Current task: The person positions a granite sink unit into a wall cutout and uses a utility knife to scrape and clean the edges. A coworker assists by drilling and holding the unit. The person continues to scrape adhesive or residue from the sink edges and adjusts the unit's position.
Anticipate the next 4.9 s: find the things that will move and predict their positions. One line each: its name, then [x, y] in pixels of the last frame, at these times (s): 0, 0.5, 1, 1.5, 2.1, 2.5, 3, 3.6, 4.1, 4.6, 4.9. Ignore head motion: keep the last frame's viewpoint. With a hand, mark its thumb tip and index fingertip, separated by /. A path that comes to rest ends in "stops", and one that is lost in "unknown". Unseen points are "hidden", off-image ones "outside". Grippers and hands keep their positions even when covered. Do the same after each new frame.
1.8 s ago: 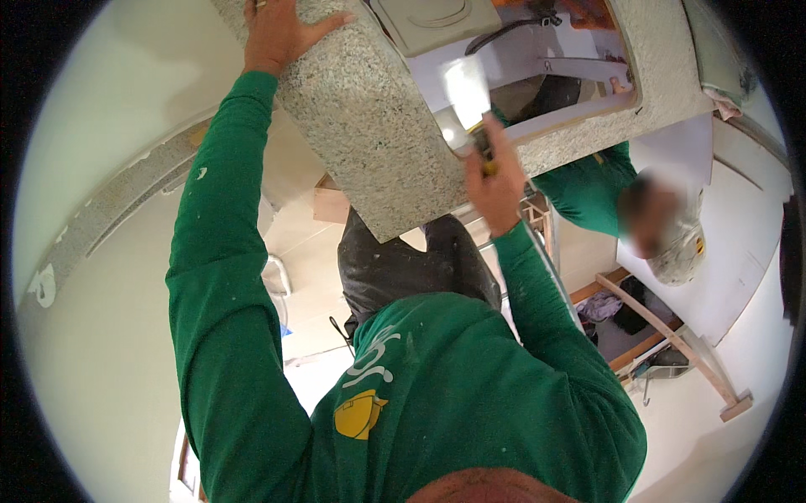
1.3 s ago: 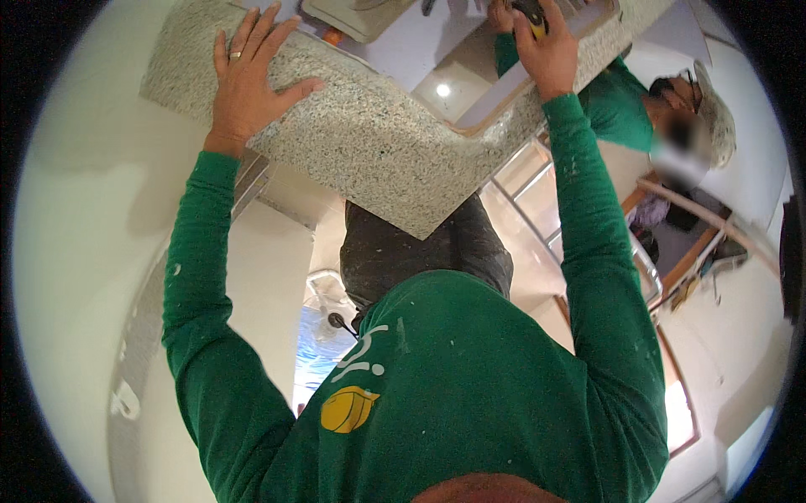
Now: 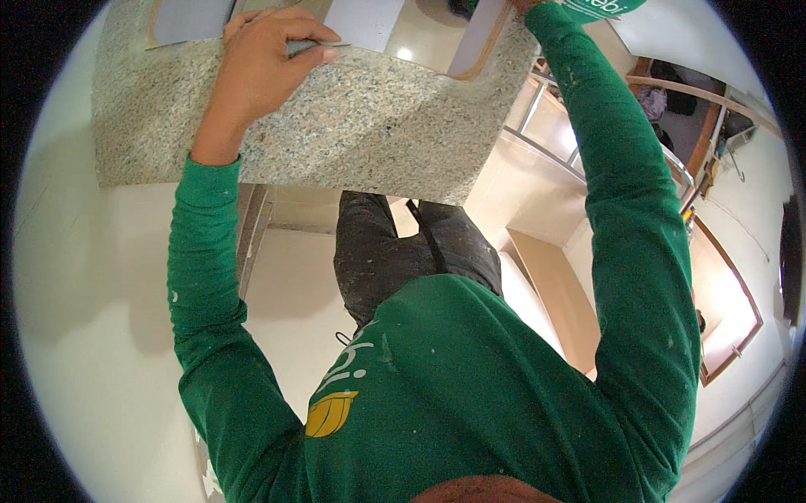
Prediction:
left hand: [321, 51]/[321, 36] [323, 50]/[328, 38] [315, 59]/[326, 48] [335, 53]/[338, 46] [220, 106]/[220, 93] [240, 51]/[250, 31] [145, 22]/[123, 30] outside outside unknown

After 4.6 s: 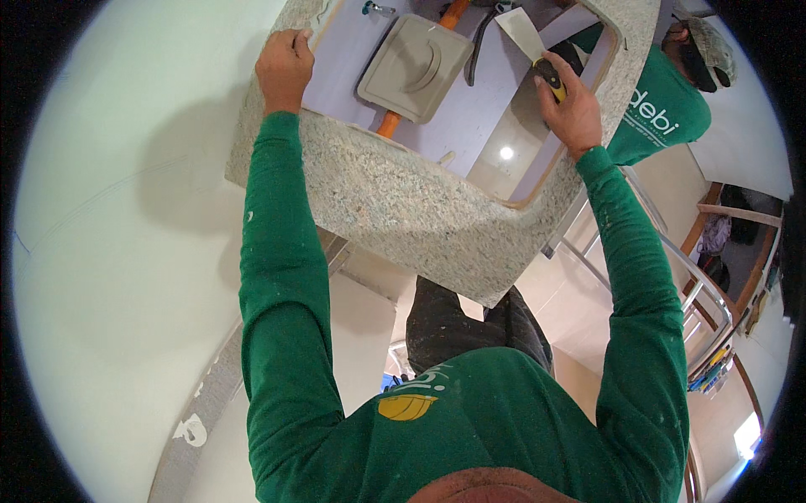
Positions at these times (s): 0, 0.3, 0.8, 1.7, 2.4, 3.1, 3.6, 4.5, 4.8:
putty knife with black and yellow handle: [538, 58] [542, 54] [539, 53] [546, 52] [542, 52] [340, 71] [331, 77] [326, 85] [324, 84]
thin metal utility blade: hidden hidden hidden hidden [291, 32] [302, 43] [309, 49] [304, 56] hidden
left hand: [307, 32]/[300, 37] [308, 27]/[297, 31] [315, 20]/[299, 14] [298, 15]/[295, 13] [293, 30]/[294, 19] [306, 42]/[308, 34] [312, 47]/[314, 39] [312, 52]/[316, 45] [314, 94]/[342, 79]
right hand: [540, 79]/[547, 52] [541, 75]/[548, 49] [539, 73]/[546, 46] [545, 73]/[553, 46] [544, 72]/[550, 45] [342, 98]/[350, 64] [333, 107]/[343, 74] [318, 109]/[338, 80] [315, 107]/[330, 89]

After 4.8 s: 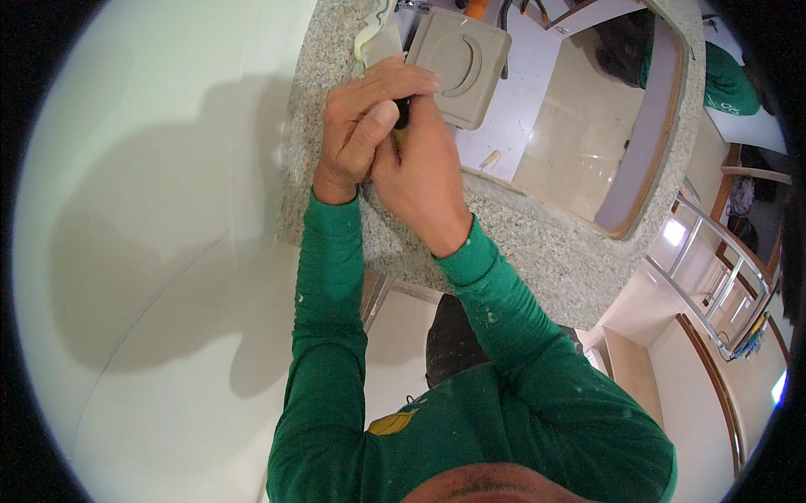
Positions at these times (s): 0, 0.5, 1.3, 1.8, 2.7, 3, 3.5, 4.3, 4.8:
putty knife with black and yellow handle: [395, 91] [390, 81] [373, 72] [377, 63] [384, 20] [391, 8] [399, 5] outside outside
left hand: [395, 109]/[425, 84] [398, 97]/[429, 95] [359, 104]/[404, 83] [367, 91]/[407, 83] [377, 6]/[413, 31] outside/[421, 12] outside/[427, 8] outside outside/[447, 6]
right hand: [383, 125]/[399, 96] [386, 119]/[398, 96] [359, 122]/[379, 83] [361, 106]/[385, 77] [370, 41]/[392, 24] [382, 23]/[401, 6] [395, 20]/[404, 9] [405, 1]/outside [404, 3]/[406, 0]

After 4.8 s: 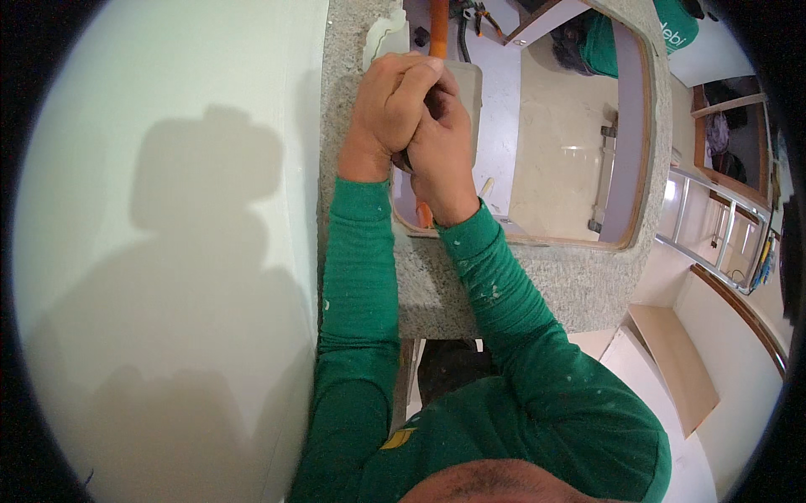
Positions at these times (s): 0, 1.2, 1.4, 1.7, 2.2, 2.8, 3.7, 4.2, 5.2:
putty knife with black and yellow handle: [403, 78] [460, 27] [460, 28] [455, 25] hidden hidden hidden hidden hidden
thin metal utility blade: hidden outside outside [366, 13] [371, 68] [381, 149] [379, 290] [380, 363] hidden
long strip of off-white sealant: [382, 33] [311, 67] [311, 68] [299, 57] [356, 124] [311, 89] [333, 241] [413, 340] [461, 346]
left hand: [437, 65]/[447, 84] [402, 27]/[386, 12] [406, 26]/[379, 21] [403, 25]/[366, 16] [391, 11]/[365, 13] [393, 146]/[371, 141] [343, 266]/[354, 289] [342, 348]/[381, 348] [470, 374]/[472, 379]
right hand: [405, 87]/[401, 80] [460, 46]/[470, 21] [459, 44]/[469, 19] [457, 37]/[467, 14] [473, 22]/[479, 5] [472, 16]/outside [465, 12]/outside [473, 10]/outside [488, 9]/outside

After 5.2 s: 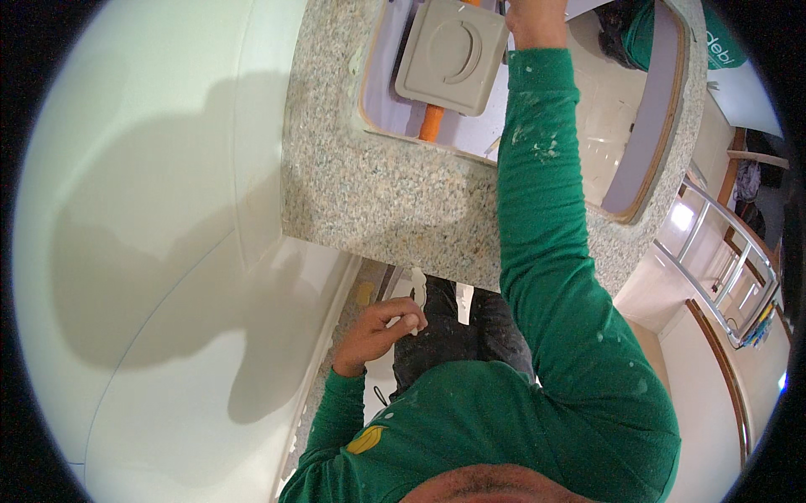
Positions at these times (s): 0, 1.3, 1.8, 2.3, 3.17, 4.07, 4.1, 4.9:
left hand: [417, 318]/[420, 326] [378, 176]/[368, 142] [358, 140]/[354, 118] [377, 60]/[348, 53] [376, 59]/[335, 73] [346, 55]/[320, 73] [345, 54]/[318, 73] [347, 51]/[310, 59]

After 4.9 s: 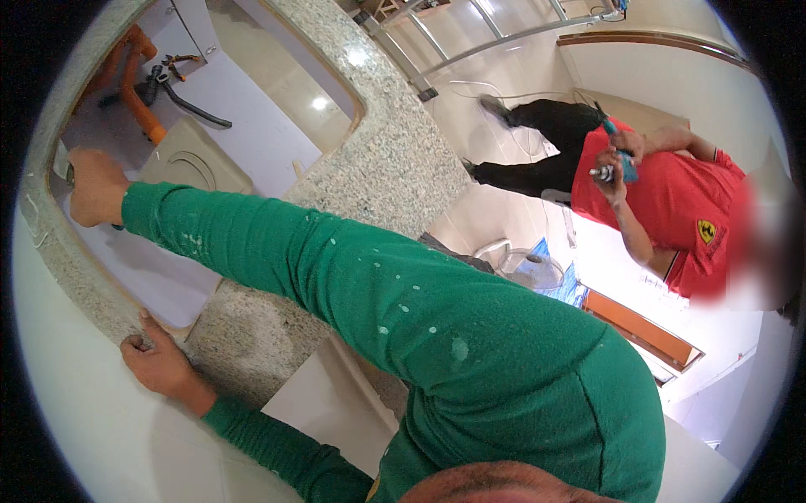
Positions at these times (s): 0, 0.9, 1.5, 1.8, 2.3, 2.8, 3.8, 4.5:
putty knife with black and yellow handle: [68, 169] [119, 244] [182, 305] [181, 314] [183, 332] [176, 307] [184, 312] [160, 300]
left hand: [137, 310]/[137, 332] [143, 316]/[150, 328] [140, 322]/[142, 328] [140, 321]/[141, 327] [139, 320]/[143, 324] [129, 336]/[130, 330] [139, 317]/[140, 321] [138, 322]/[137, 324]
right hand: [86, 196]/[83, 177] [69, 198]/[62, 174] [203, 316]/[175, 291] [206, 322]/[177, 301] [212, 337]/[183, 321] [193, 316]/[171, 291] [207, 320]/[178, 296] [182, 320]/[157, 293]

